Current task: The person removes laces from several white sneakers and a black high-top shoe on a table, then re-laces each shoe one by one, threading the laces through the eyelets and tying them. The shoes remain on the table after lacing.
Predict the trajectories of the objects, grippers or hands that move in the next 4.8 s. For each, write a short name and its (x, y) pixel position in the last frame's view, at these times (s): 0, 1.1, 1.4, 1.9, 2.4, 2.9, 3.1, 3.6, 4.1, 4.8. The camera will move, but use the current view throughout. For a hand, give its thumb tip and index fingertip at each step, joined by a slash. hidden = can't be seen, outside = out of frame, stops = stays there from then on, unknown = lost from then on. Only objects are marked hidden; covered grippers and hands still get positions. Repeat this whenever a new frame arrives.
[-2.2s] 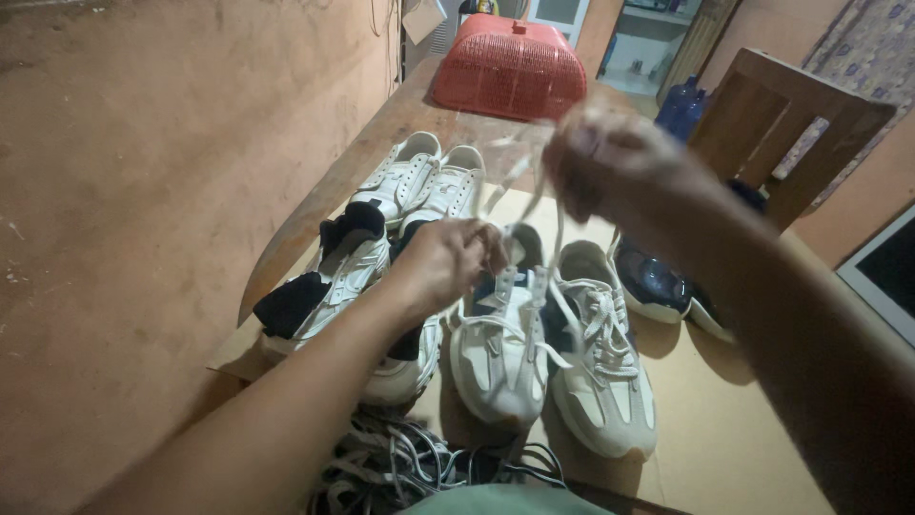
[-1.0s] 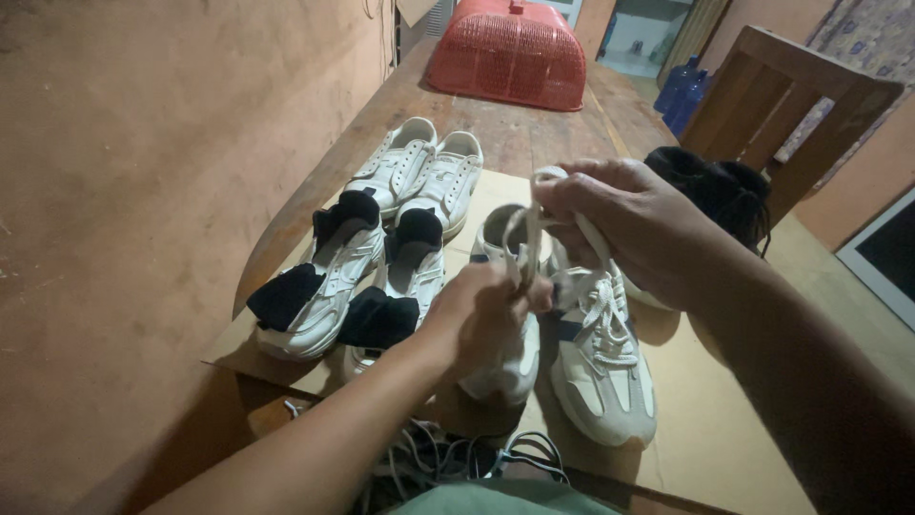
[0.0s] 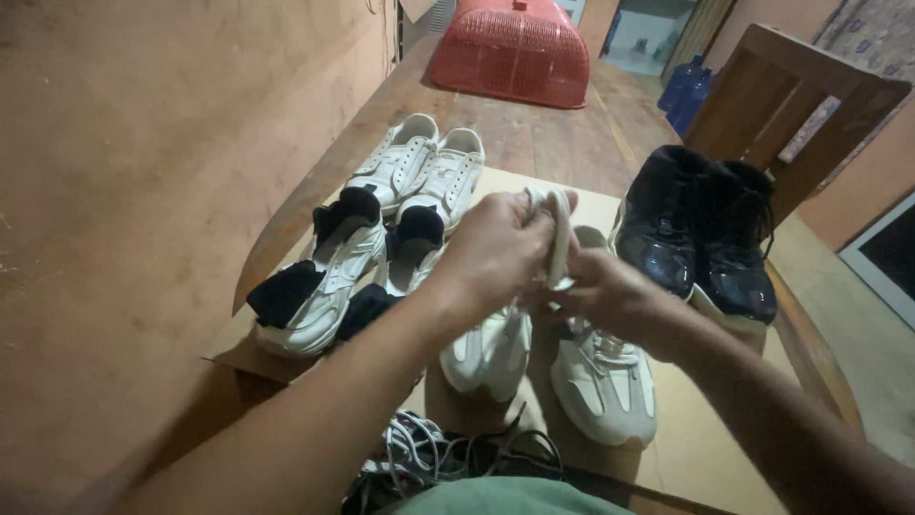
white shoelace: (555, 229) (469, 354) (513, 427) stops
white, grey and navy sneaker: (493, 315) (504, 295) (504, 295) (511, 305) (535, 207) (511, 181) (521, 175) stops
white, grey and navy sneaker: (600, 348) (600, 348) (600, 348) (600, 348) (600, 348) (600, 348) (600, 348) (599, 320) (584, 195) (581, 190)
left hand: (561, 215)/(567, 251) (477, 269)/(488, 262) (474, 309)/(466, 304) (524, 314)/(487, 274) (539, 320)/(503, 256) (552, 351)/(526, 290) (541, 362)/(521, 315) (536, 367)/(524, 337) (540, 362)/(530, 332) (539, 362)/(531, 333)
right hand: (539, 304)/(530, 294) (495, 327)/(473, 340) (510, 411)/(460, 386) (541, 284)/(530, 247) (568, 197)/(570, 185) (540, 181)/(547, 162) (559, 188)/(562, 169) (589, 308)/(614, 279) (585, 186)/(602, 180) (663, 193)/(686, 170)

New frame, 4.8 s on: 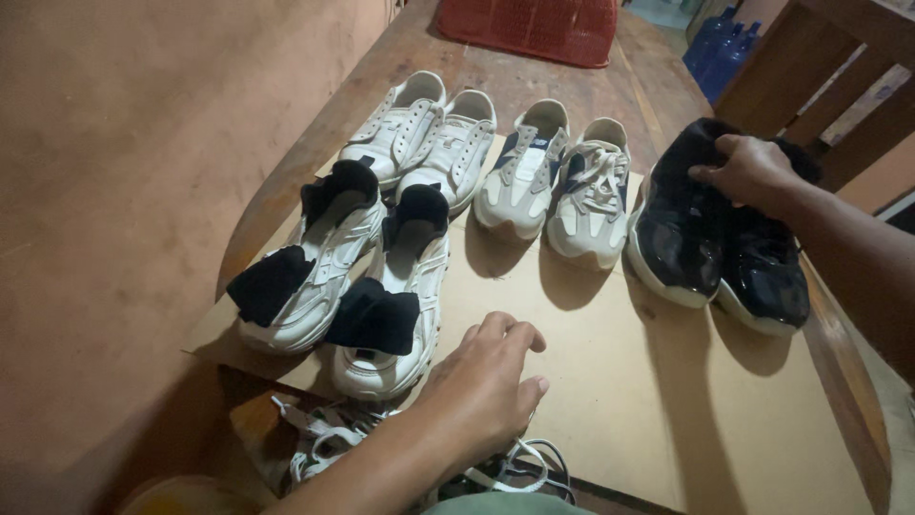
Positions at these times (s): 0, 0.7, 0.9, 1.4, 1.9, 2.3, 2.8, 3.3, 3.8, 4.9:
black high-top shoe: (682, 217) (770, 323) (654, 369) (572, 430) (567, 373) (574, 387) (588, 389) (561, 407) (556, 411) (551, 424)
black shoelace: hidden hidden hidden hidden hidden (604, 326) (589, 279) (610, 274) (614, 263) (581, 279)
left hand: (543, 385)/(535, 348) (532, 376)/(522, 327) (498, 382)/(488, 311) (470, 403)/(465, 343) (494, 494)/(485, 467) (547, 329)/(530, 270) (564, 292)/(549, 253) (542, 282)/(531, 247) (548, 279)/(539, 253) (554, 266)/(550, 262)
right hand: (690, 177)/(718, 151) (711, 183)/(725, 168) (599, 231)/(614, 211) (524, 255)/(552, 243) (534, 287)/(554, 265) (588, 254)/(599, 211) (597, 280)/(589, 243) (647, 254)/(636, 253) (787, 173)/(780, 175) (600, 261)/(588, 265)

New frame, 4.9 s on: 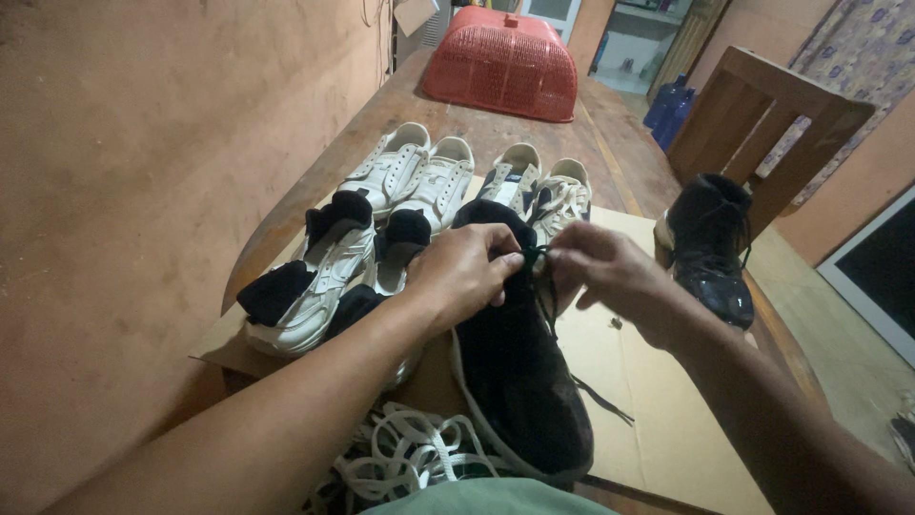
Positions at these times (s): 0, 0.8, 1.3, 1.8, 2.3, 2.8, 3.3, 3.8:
black shoelace: (540, 263) (563, 241) (544, 241) (548, 248) (539, 274) (533, 282) (532, 275) (548, 258)
left hand: (521, 258)/(520, 259) (520, 251)/(522, 262) (533, 131)/(540, 137) (365, 137)/(347, 184) (480, 263)/(489, 238) (493, 251)/(488, 245) stops
right hand: (560, 259)/(551, 265) (837, 121)/(844, 149) (541, 265)/(531, 248) (689, 188)/(686, 198) (545, 274)/(552, 261) (559, 253)/(551, 263) (520, 281)/(530, 255) (606, 192)/(576, 201)

